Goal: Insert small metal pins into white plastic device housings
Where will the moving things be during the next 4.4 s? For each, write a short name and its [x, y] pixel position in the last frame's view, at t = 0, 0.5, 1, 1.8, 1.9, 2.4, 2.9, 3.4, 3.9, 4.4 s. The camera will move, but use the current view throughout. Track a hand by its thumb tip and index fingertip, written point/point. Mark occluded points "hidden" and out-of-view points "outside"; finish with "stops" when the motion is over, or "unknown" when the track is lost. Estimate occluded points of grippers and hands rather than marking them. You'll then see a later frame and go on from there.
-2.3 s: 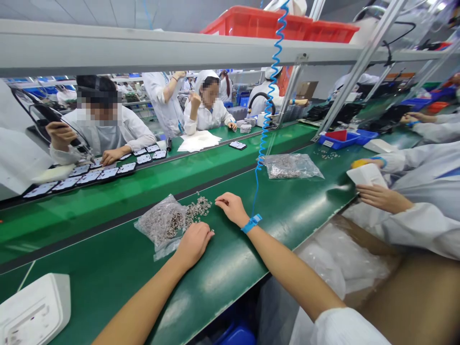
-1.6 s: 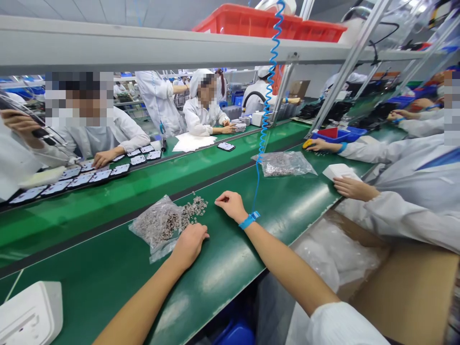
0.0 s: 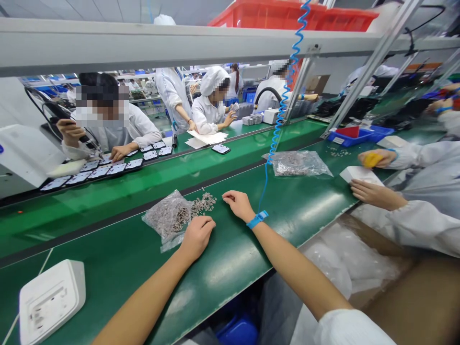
right hand: [225, 199]/[222, 199] [223, 198]/[224, 200] [223, 200]/[223, 202] [222, 201]/[222, 203] [222, 200]/[222, 202] [222, 201]/[222, 203] [223, 201]/[223, 203] [223, 200]/[221, 199] [228, 195]/[227, 196] [257, 185]/[255, 185]

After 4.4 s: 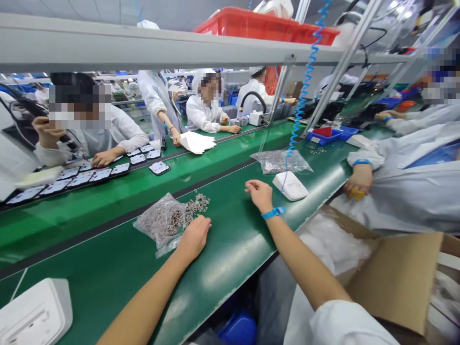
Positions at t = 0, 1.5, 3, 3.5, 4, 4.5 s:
white plastic device housing: [290, 186] [224, 232] [207, 257] [209, 258] [214, 253] [215, 252]
left hand: [209, 225]/[212, 224] [233, 252]/[225, 235] [232, 270]/[218, 277] [233, 272]/[219, 276] [211, 252]/[203, 253] [210, 253]/[203, 258]
right hand: [248, 183]/[246, 184] [232, 216]/[230, 219] [210, 243]/[210, 248] [209, 241]/[215, 240] [218, 246]/[212, 249] [218, 245]/[212, 248]

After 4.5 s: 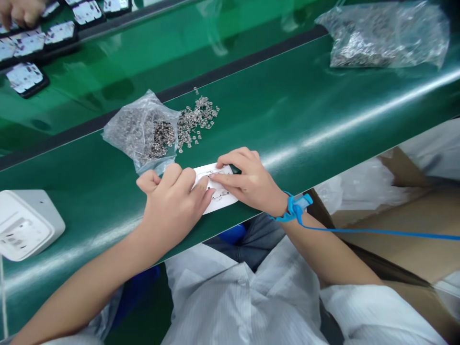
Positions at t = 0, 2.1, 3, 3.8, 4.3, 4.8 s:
white plastic device housing: [213, 187] [204, 184] [203, 188] [198, 197] [199, 196] [199, 192]
left hand: [206, 188]/[197, 190] [239, 201]/[236, 168] [236, 213]/[223, 195] [238, 212]/[223, 191] [242, 215]/[226, 195] [248, 219]/[223, 196]
right hand: [219, 178]/[211, 180] [232, 193]/[229, 197] [235, 176]/[230, 171] [213, 177]/[215, 181] [208, 178]/[222, 176] [225, 181]/[218, 183]

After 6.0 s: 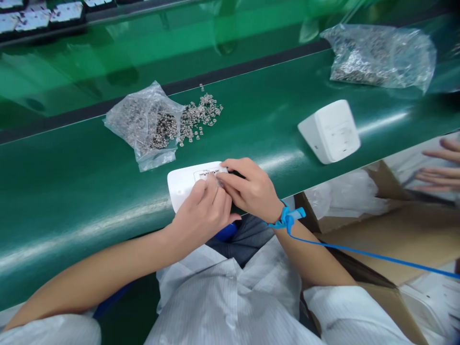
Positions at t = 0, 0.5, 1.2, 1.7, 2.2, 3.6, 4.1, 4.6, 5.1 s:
white plastic device housing: [197, 184] [197, 183] [186, 188] outside outside hidden hidden hidden hidden
white plastic device housing: [331, 131] [331, 131] [331, 131] [275, 164] [223, 201] [224, 179] [225, 180] [225, 179] [232, 177]
left hand: [238, 214]/[221, 189] [233, 212]/[222, 189] [222, 209]/[201, 193] [159, 213]/[144, 200] [242, 229]/[228, 212] [259, 206]/[252, 184] [259, 205]/[252, 184] [260, 207]/[252, 185] [259, 200]/[251, 188]
right hand: [224, 181]/[217, 180] [221, 179]/[217, 180] [212, 173]/[209, 160] [258, 183]/[266, 170] [208, 123]/[205, 126] [243, 165]/[242, 169] [242, 167]/[242, 171] [239, 164]/[243, 164] [246, 169]/[244, 171]

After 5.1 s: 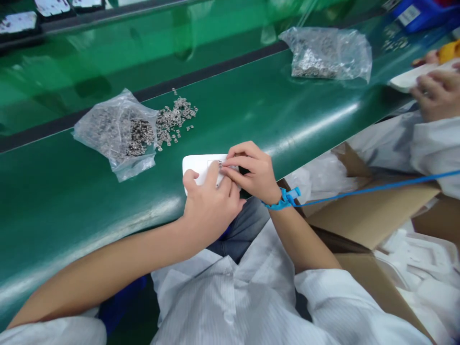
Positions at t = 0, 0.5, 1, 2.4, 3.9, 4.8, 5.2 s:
left hand: [241, 193]/[233, 184] [239, 195]/[235, 186] [228, 198]/[234, 185] [231, 197]/[231, 183] [232, 194]/[227, 179] [238, 197]/[231, 183] [238, 197]/[231, 184]
right hand: [225, 166]/[224, 168] [226, 166]/[219, 171] [227, 166]/[218, 171] [215, 146]/[213, 147] [226, 162]/[224, 165] [232, 165]/[222, 166] [231, 167]/[221, 168]

